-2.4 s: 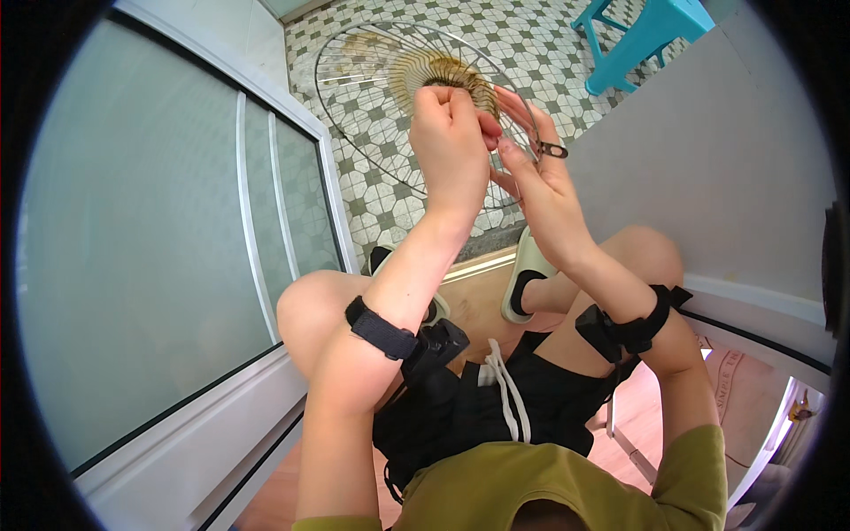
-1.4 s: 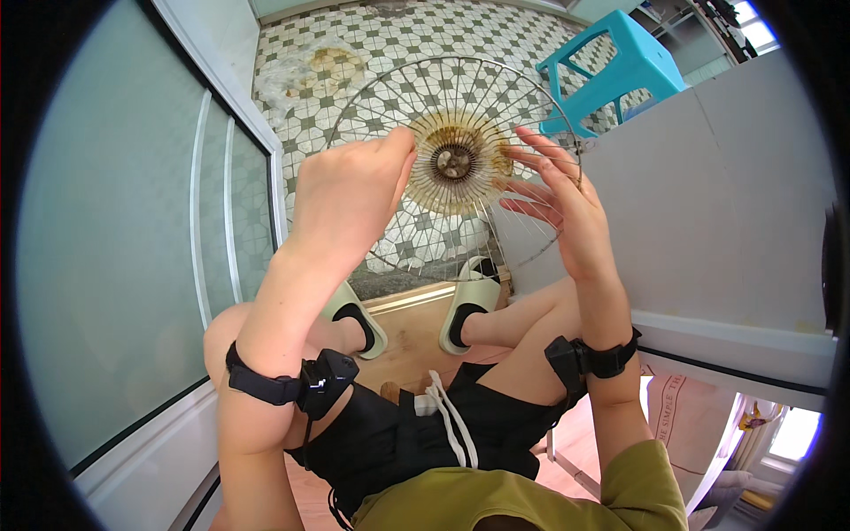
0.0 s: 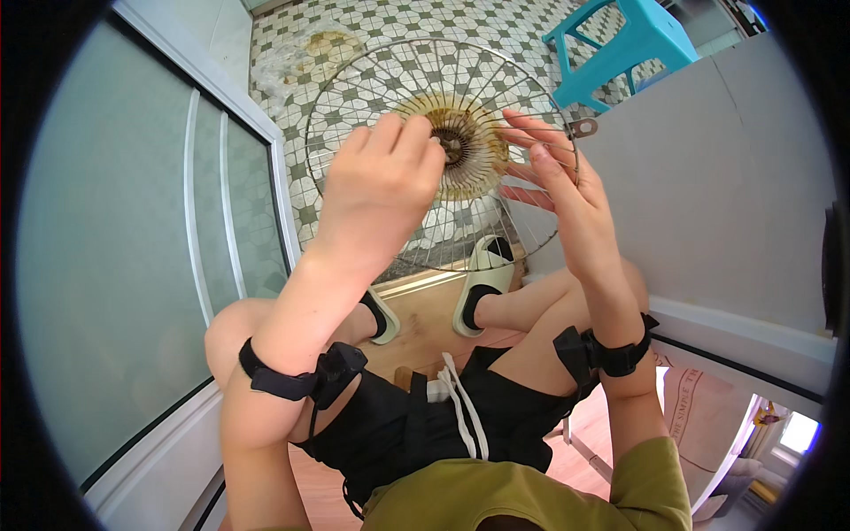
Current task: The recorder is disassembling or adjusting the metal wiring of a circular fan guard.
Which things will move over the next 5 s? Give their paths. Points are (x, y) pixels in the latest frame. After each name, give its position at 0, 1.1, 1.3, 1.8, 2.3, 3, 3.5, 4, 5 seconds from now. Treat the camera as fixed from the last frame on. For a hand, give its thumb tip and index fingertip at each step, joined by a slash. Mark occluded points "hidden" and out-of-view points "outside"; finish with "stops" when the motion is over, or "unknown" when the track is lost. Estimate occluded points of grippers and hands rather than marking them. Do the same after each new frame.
round wire fan guard: (448, 146) (443, 160) (440, 164) (426, 140) (433, 152) (430, 149) (407, 125) (425, 131) (418, 143)
small thin wooden stick: hidden (439, 157) hidden hidden hidden hidden hidden (422, 130) hidden
left hand: (412, 168)/(415, 164) (412, 170)/(418, 164) (422, 184)/(425, 180) (424, 145)/(418, 148) (425, 155)/(428, 153) (429, 156)/(430, 152) (415, 129)/(411, 124) (395, 138)/(395, 140) (417, 170)/(423, 168)
right hand: (539, 142)/(510, 119) (539, 143)/(507, 121) (528, 148)/(496, 126) (516, 153)/(490, 124) (506, 166)/(485, 129) (506, 174)/(491, 128) (494, 191)/(477, 122) (515, 167)/(495, 111) (516, 161)/(488, 113)

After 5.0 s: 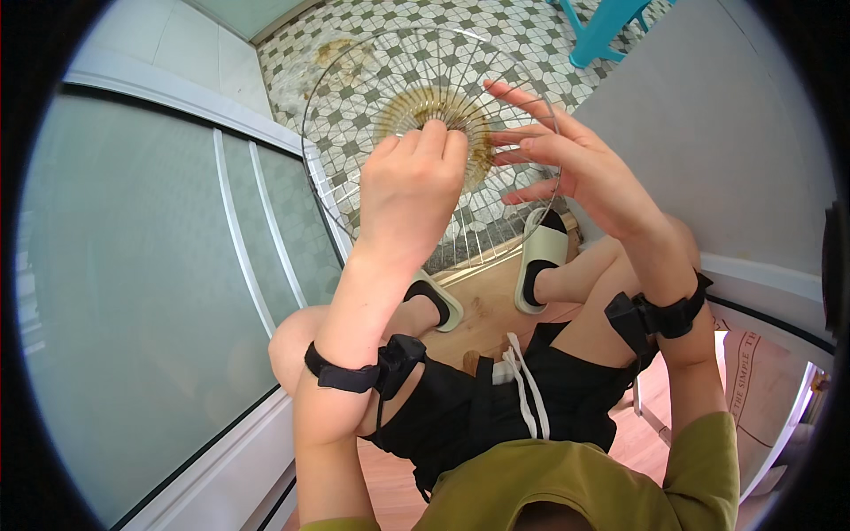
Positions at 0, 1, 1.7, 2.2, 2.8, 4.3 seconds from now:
round wire fan guard: (432, 137) (429, 106) (432, 128) (422, 114) (446, 102) (454, 85)
left hand: (440, 162)/(444, 159) (439, 132)/(434, 132) (412, 134)/(412, 133) (434, 145)/(434, 141) (413, 149)/(418, 146) (415, 136)/(413, 133)
right hand: (530, 135)/(495, 91) (504, 130)/(494, 96) (519, 140)/(495, 94) (514, 140)/(497, 98) (537, 133)/(521, 87) (553, 126)/(536, 69)

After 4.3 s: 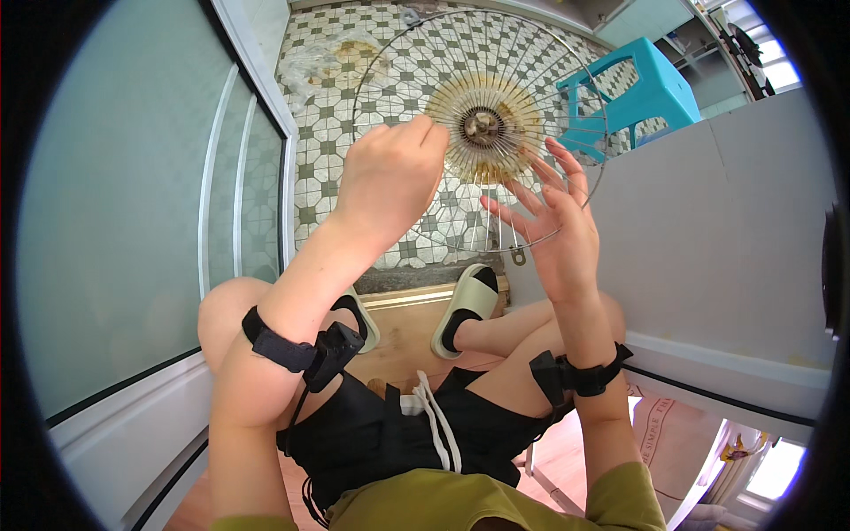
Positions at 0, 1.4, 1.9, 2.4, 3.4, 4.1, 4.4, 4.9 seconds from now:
round wire fan guard: (481, 126) (480, 119) (471, 128) (463, 137) (471, 138) (467, 138) (458, 145) (477, 133)
left hand: (429, 153)/(431, 150) (407, 151)/(415, 147) (419, 155)/(426, 151) (426, 166)/(429, 166) (441, 178)/(446, 172) (429, 180)/(434, 177) (427, 185)/(432, 181) (429, 177)/(436, 173)

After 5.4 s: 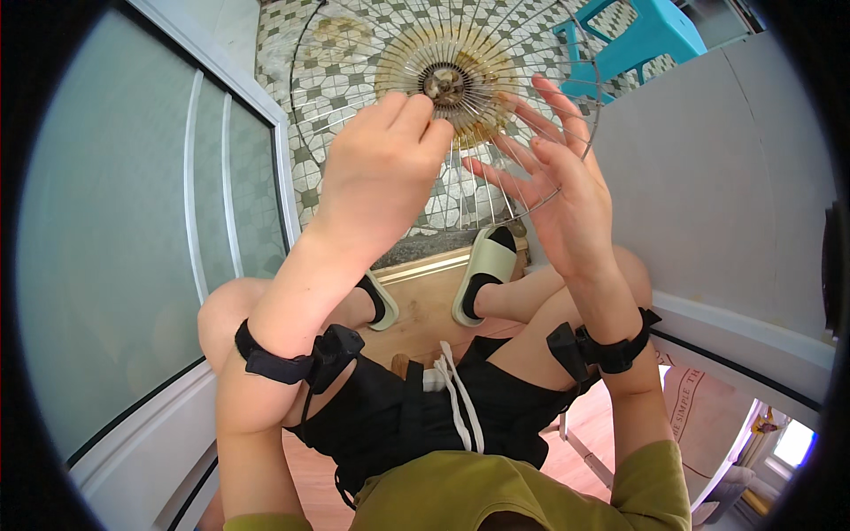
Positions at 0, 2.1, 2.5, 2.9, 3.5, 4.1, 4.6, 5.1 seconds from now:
round wire fan guard: (445, 85) (433, 88) (435, 97) (431, 100) (448, 86) (448, 87) (432, 107) (424, 103)
right hand: (544, 142)/(536, 84) (525, 147)/(522, 88) (522, 150)/(514, 94) (519, 152)/(510, 98) (539, 143)/(529, 86) (536, 143)/(528, 87) (524, 150)/(514, 95) (522, 150)/(515, 94)

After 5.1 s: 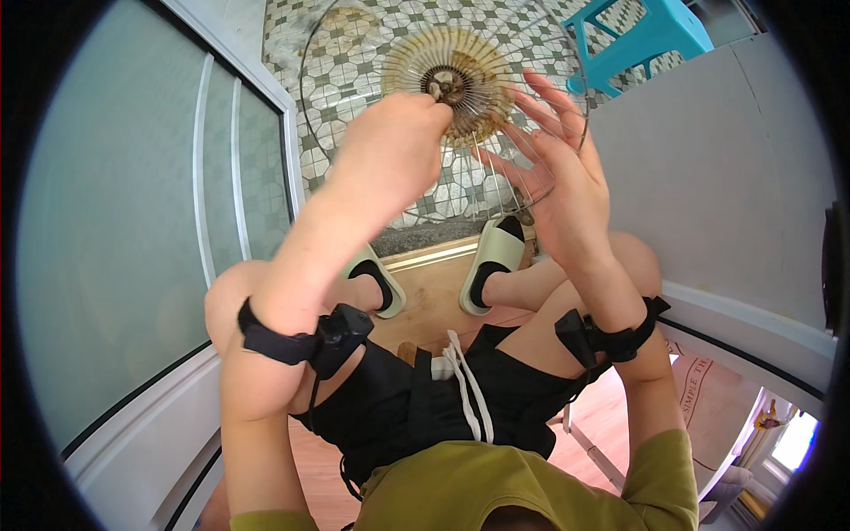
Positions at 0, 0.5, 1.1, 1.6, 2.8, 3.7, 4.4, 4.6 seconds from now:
round wire fan guard: (444, 85) (458, 81) (442, 85) (451, 86) (441, 86) (429, 98) (438, 82) (441, 86)
left hand: (435, 138)/(436, 133) (432, 123)/(432, 121) (440, 135)/(441, 130) (452, 133)/(453, 127) (449, 131)/(452, 122) (459, 115)/(454, 112) (460, 108)/(459, 110) (450, 107)/(450, 107)
right hand: (540, 132)/(532, 80) (544, 130)/(537, 78) (550, 129)/(536, 74) (544, 132)/(534, 79) (530, 135)/(522, 78) (515, 139)/(507, 86) (529, 133)/(522, 77) (536, 131)/(525, 77)

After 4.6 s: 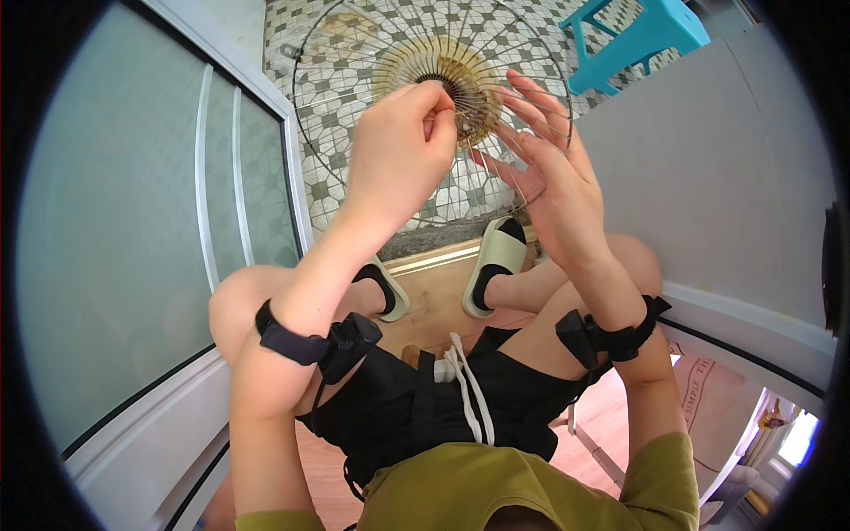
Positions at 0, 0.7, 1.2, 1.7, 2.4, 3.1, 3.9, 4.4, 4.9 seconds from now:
round wire fan guard: (433, 92) (440, 85) (445, 85) (444, 92) (434, 110) (430, 120) (429, 102) (432, 112) (436, 107)
small thin wooden stick: hidden (427, 109) hidden hidden hidden hidden hidden hidden (446, 119)
left hand: (444, 112)/(444, 111) (414, 119)/(414, 122) (403, 99)/(402, 95) (379, 84)/(375, 86) (363, 73)/(364, 69) (421, 129)/(429, 121) (435, 140)/(441, 137) (434, 147)/(441, 144) (429, 122)/(428, 120)
right hand: (528, 133)/(516, 79) (540, 128)/(526, 75) (548, 127)/(532, 74) (550, 124)/(528, 76) (547, 117)/(511, 84) (533, 132)/(497, 96) (527, 143)/(499, 95) (509, 158)/(489, 108) (516, 157)/(501, 87)

